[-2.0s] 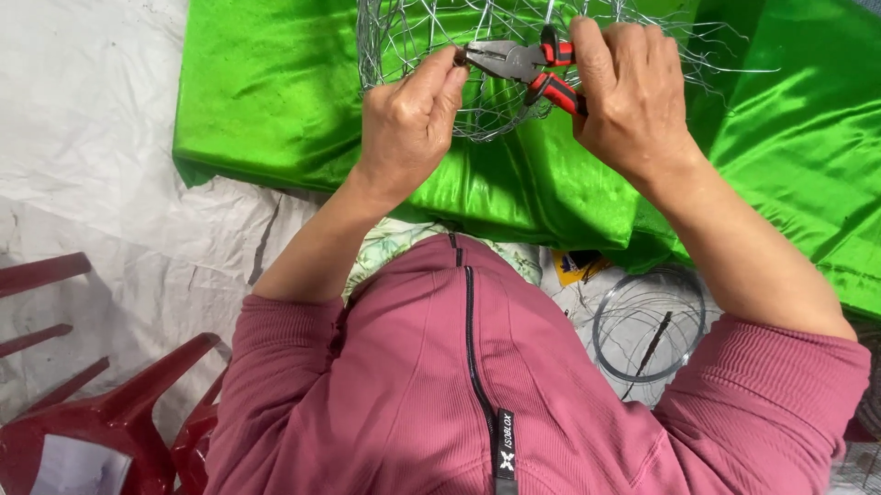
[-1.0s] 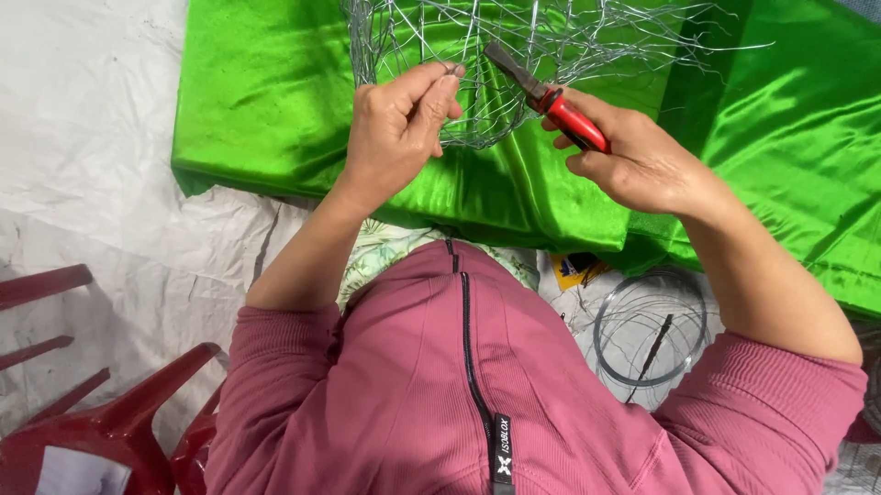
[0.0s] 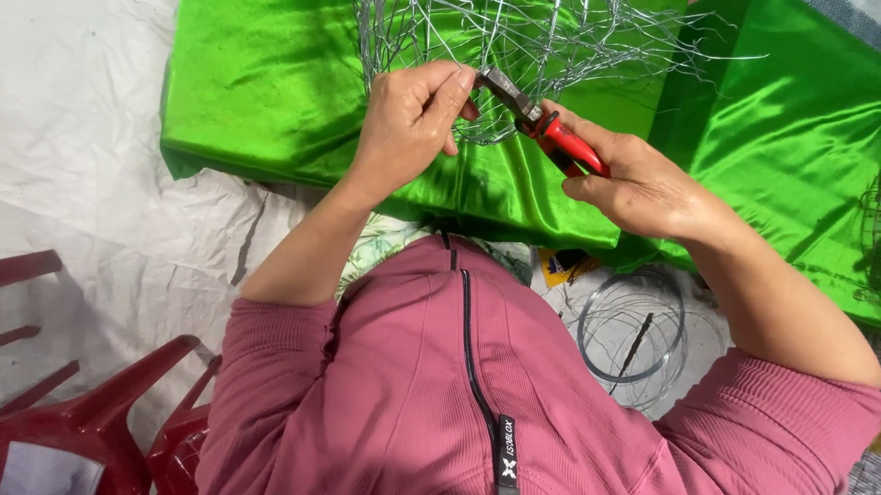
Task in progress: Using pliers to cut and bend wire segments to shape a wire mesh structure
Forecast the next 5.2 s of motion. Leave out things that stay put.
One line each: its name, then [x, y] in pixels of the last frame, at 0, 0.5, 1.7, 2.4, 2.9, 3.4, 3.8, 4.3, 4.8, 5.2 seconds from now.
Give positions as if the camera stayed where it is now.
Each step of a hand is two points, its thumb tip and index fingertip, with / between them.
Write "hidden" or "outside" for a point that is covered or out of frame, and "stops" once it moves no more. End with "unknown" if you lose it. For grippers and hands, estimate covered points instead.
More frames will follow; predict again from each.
left hand: [469, 77]/[464, 121] [467, 75]/[464, 118] [459, 83]/[456, 126] [470, 85]/[478, 53] [468, 82]/[478, 80] [470, 80]/[478, 95] stops
right hand: [572, 188]/[538, 106] [575, 183]/[553, 91] [572, 173]/[543, 107] [557, 177]/[529, 137] [554, 171]/[541, 91] [550, 175]/[533, 97] [543, 168]/[521, 102] [542, 150]/[534, 133] [541, 164]/[534, 101] [541, 155]/[530, 117]

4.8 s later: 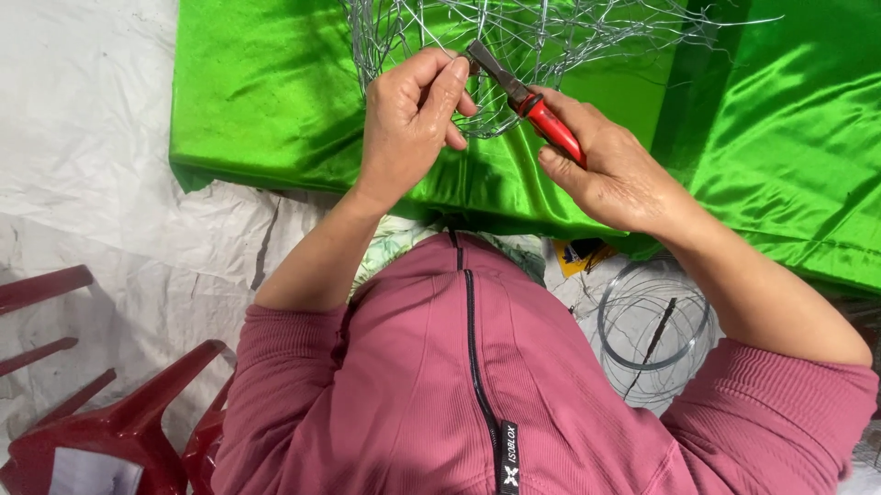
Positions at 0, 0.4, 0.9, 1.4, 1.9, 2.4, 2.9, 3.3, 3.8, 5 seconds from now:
left hand: [463, 67]/[472, 92] [462, 67]/[472, 92] [461, 67]/[470, 93] [462, 73]/[470, 62] [465, 70]/[472, 83] [466, 74]/[471, 93] [466, 76]/[472, 90] [470, 75]/[474, 84] [466, 71]/[469, 94] [464, 76]/[469, 96]
right hand: [542, 155]/[532, 90] [543, 145]/[529, 106] [537, 158]/[535, 86] [545, 154]/[521, 104] [539, 153]/[526, 116] [541, 150]/[527, 120] [544, 157]/[524, 105] [549, 158]/[537, 85] [539, 150]/[537, 132] [540, 167]/[528, 108]

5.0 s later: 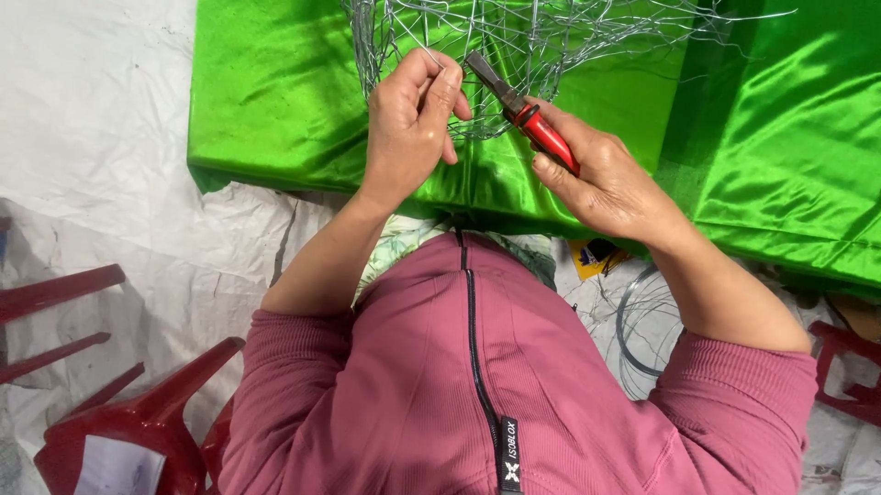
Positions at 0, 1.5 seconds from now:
left hand: [455, 71]/[462, 91] [438, 93]/[443, 52]

